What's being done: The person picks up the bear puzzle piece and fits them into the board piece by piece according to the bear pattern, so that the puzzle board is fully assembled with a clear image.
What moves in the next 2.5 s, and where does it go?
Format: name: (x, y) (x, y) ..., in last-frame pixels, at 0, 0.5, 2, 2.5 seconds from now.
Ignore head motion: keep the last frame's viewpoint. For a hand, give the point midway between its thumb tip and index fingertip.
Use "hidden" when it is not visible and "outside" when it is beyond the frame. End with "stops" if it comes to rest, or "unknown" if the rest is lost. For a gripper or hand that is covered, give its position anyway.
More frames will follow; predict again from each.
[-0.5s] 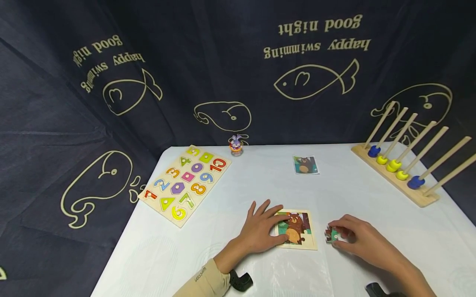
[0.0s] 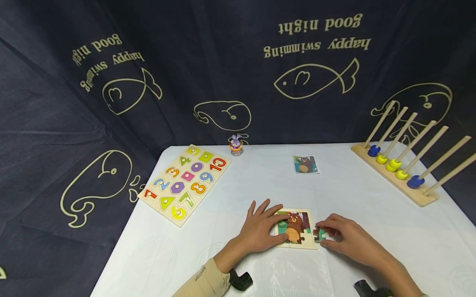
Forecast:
green and brown jigsaw piece: (320, 235) (308, 236) stops
right hand: (319, 237) (308, 236) (308, 241) (308, 243)

